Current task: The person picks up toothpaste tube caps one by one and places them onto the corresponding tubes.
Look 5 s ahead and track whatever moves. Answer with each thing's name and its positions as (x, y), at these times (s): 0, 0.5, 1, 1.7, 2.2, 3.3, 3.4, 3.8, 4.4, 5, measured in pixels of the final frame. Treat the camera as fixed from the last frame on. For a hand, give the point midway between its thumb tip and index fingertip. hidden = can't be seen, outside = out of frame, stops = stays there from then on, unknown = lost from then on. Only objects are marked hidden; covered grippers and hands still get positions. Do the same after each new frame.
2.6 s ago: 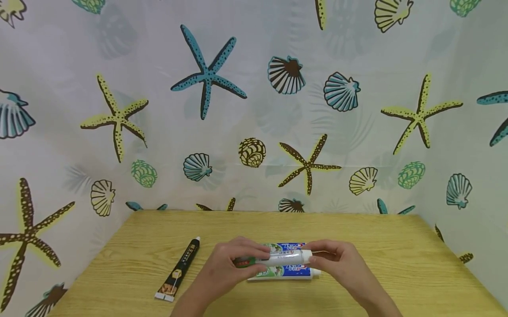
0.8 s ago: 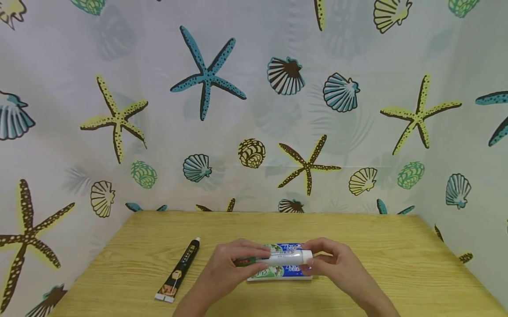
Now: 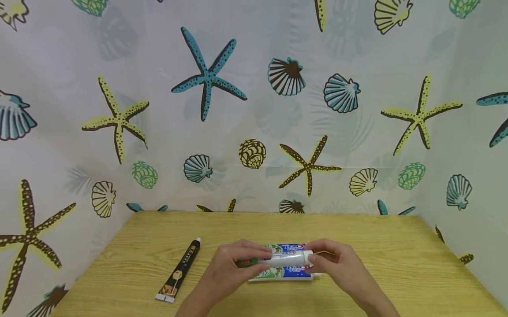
white and green toothpaste tube: (275, 261) (276, 260) (276, 262) (276, 261) (276, 261) (278, 261) (278, 261) (279, 262) (281, 271) (284, 287)
small white tube cap: (308, 257) (308, 256) (308, 257) (307, 258) (308, 258) (309, 258) (309, 258) (310, 260) (315, 269) (317, 287)
left hand: (256, 250) (255, 249) (257, 251) (257, 251) (258, 251) (259, 252) (259, 252) (258, 253) (257, 261) (260, 278)
right hand: (288, 241) (289, 242) (290, 240) (287, 243) (289, 242) (290, 241) (290, 242) (291, 244) (294, 252) (296, 270)

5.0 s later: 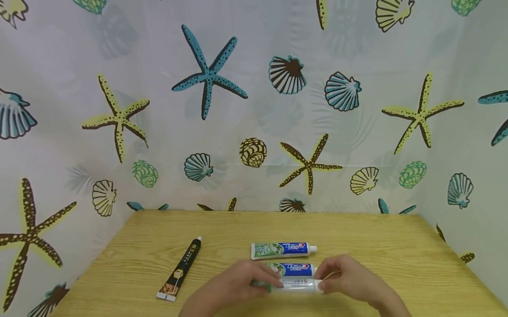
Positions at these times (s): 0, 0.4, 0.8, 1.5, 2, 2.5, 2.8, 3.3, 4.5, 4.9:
white and green toothpaste tube: (285, 285) (285, 294) (283, 297) (279, 299) stops
small white tube cap: (318, 285) (319, 293) (316, 296) stops
black toothpaste tube: (181, 269) (181, 269) (181, 269) (181, 269) (184, 265) (186, 262) (185, 262) (187, 264) (210, 246) (226, 240)
wide white tube cap: hidden hidden (350, 267) (350, 267) (350, 267) (348, 267) (349, 267) (348, 268) (344, 259) (342, 257)
left hand: (261, 277) (265, 284) (265, 286) (251, 267) (212, 238) (193, 240) (184, 245) (184, 250) (207, 236) (217, 231)
right hand: (297, 269) (297, 275) (295, 277) (298, 271) (326, 243) (323, 251) (323, 254) (323, 257) (318, 245) (316, 242)

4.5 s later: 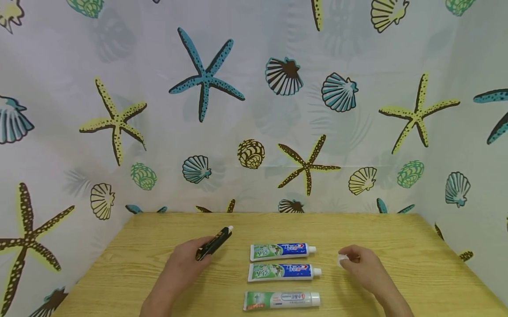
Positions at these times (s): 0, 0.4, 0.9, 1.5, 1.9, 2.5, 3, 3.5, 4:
black toothpaste tube: (209, 247) (224, 242) (240, 247) (261, 255) (266, 258) (273, 262) (272, 260) stops
wide white tube cap: (343, 259) (341, 258) (335, 257) (326, 256) (312, 257) (310, 258) (310, 255) stops
left hand: (206, 238) (215, 233) (231, 241) (248, 247) (251, 252) (256, 256) (255, 254) stops
right hand: (317, 246) (315, 242) (312, 242) (302, 242) (293, 242) stops

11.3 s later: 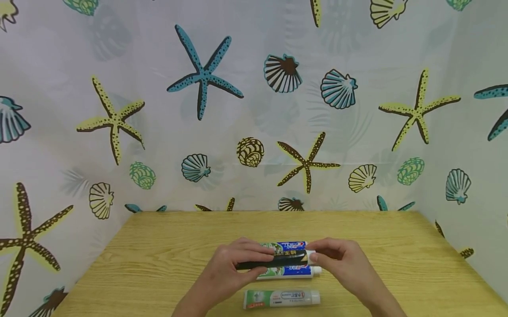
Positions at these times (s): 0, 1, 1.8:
wide white tube cap: (311, 257) (315, 266) hidden

